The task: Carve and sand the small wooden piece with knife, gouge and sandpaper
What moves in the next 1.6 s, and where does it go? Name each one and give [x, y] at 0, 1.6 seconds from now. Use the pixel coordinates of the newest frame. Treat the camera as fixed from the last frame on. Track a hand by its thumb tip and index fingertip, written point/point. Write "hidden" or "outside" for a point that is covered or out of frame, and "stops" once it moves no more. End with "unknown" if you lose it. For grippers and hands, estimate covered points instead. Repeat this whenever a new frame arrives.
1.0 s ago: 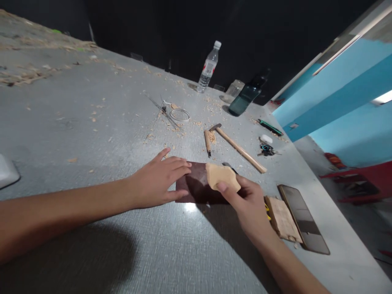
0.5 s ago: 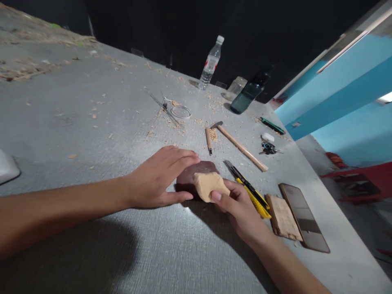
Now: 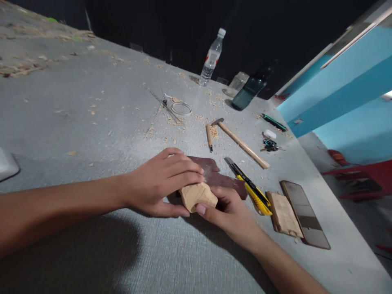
small carved wooden piece: [198, 196] [178, 151]
left hand: [190, 212]/[206, 182] [184, 167]/[177, 144]

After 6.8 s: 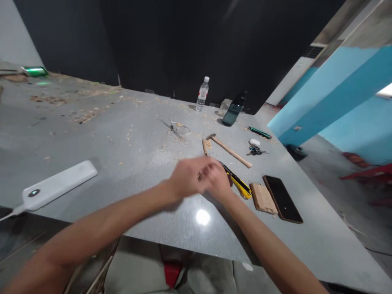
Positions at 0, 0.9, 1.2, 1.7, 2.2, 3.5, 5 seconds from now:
small carved wooden piece: hidden [194, 170] [199, 165] [199, 168] [202, 168] [206, 167] [208, 167]
left hand: [214, 174]/[218, 171] [188, 160]/[191, 157] [191, 163]/[192, 161] [193, 168]/[193, 167] [193, 172]/[195, 159] [195, 181]/[197, 157] [195, 181]/[196, 160]
right hand: [200, 172]/[193, 168] [202, 174]/[201, 164] [205, 171]/[207, 163] [203, 173]/[203, 161] [205, 171]/[205, 165] [207, 172]/[206, 167] [209, 170]/[209, 166]

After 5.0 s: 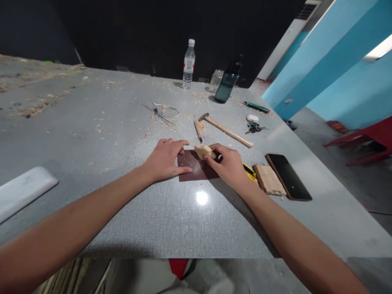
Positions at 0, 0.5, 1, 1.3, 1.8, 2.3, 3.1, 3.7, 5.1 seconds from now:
small carved wooden piece: [205, 152] [204, 153] [201, 153] [201, 154] [196, 158] [193, 160] [188, 161] [189, 164] [194, 159]
left hand: [191, 171]/[189, 146] [192, 170]/[190, 147] [192, 170]/[190, 147] [191, 170]/[190, 148] [192, 169]/[195, 146] [191, 169]/[193, 153] [189, 169]/[189, 154] [192, 174]/[191, 156] [186, 165]/[184, 157]
right hand: [206, 155]/[206, 152] [205, 157]/[203, 151] [204, 158]/[203, 151] [204, 155]/[203, 153] [199, 157]/[201, 148] [197, 159]/[203, 156] [197, 168]/[191, 153] [195, 169]/[192, 155] [196, 163]/[201, 157]

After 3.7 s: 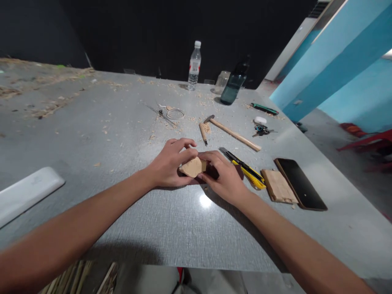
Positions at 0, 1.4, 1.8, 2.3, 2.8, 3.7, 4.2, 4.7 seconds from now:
small carved wooden piece: [194, 167] [199, 162] [199, 164] [200, 163] [199, 163] [202, 161] [203, 155] [203, 159]
left hand: [196, 178]/[196, 159] [190, 168]/[188, 161] [187, 168]/[193, 159] [188, 166]/[193, 161] [187, 167]/[192, 163] [188, 165]/[190, 155] [189, 170]/[193, 156] [193, 173]/[194, 151]
right hand: [199, 172]/[197, 158] [201, 167]/[206, 161] [201, 168]/[207, 161] [202, 167]/[210, 161] [201, 167]/[209, 161] [208, 165]/[209, 160] [210, 165]/[208, 162] [210, 166]/[204, 152]

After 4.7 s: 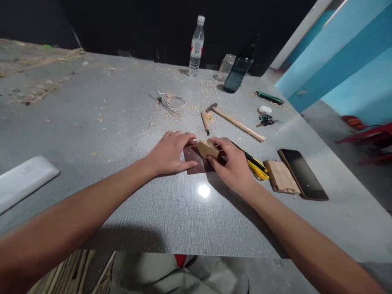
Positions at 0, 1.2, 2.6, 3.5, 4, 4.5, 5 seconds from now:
small carved wooden piece: [206, 149] [198, 157] [216, 144] [215, 145] [213, 146] [213, 142] [213, 142]
left hand: [195, 163]/[196, 141] [196, 164]/[198, 136] [196, 165]/[198, 136] [196, 165]/[197, 138] [198, 159]/[203, 133] [198, 152]/[202, 134] [197, 150]/[202, 145]
right hand: [213, 157]/[208, 142] [204, 160]/[195, 149] [213, 153]/[210, 141] [214, 152]/[213, 138] [209, 150]/[216, 135] [229, 139]/[219, 137] [217, 156]/[222, 141]

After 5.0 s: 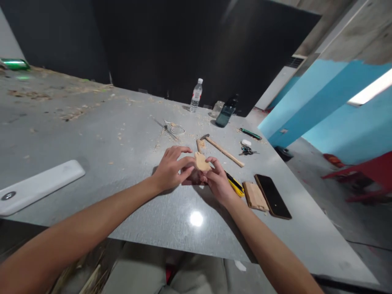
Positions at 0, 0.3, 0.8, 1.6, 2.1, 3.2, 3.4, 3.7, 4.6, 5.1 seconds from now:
small carved wooden piece: [202, 162] [201, 162] [205, 172] [207, 177] [203, 172] [187, 161] [183, 158] [181, 158] [187, 158] [190, 161]
yellow and black utility knife: [234, 185] [234, 185] [234, 185] [234, 185] [234, 185] [234, 185] [234, 185] [226, 178] [225, 164] [216, 171]
left hand: [190, 166]/[194, 163] [192, 166]/[191, 161] [194, 173]/[196, 170] [194, 179]/[203, 172] [194, 178]/[199, 167] [186, 163]/[187, 155] [184, 160]/[184, 154] [181, 159]/[180, 151] [189, 163]/[178, 159] [192, 164]/[181, 162]
right hand: [204, 172]/[208, 162] [200, 174]/[207, 164] [194, 178]/[201, 166] [195, 184]/[201, 155] [197, 180]/[201, 156] [217, 165]/[216, 156] [223, 166]/[221, 160] [222, 170]/[223, 169] [219, 163]/[222, 159] [207, 166]/[210, 174]

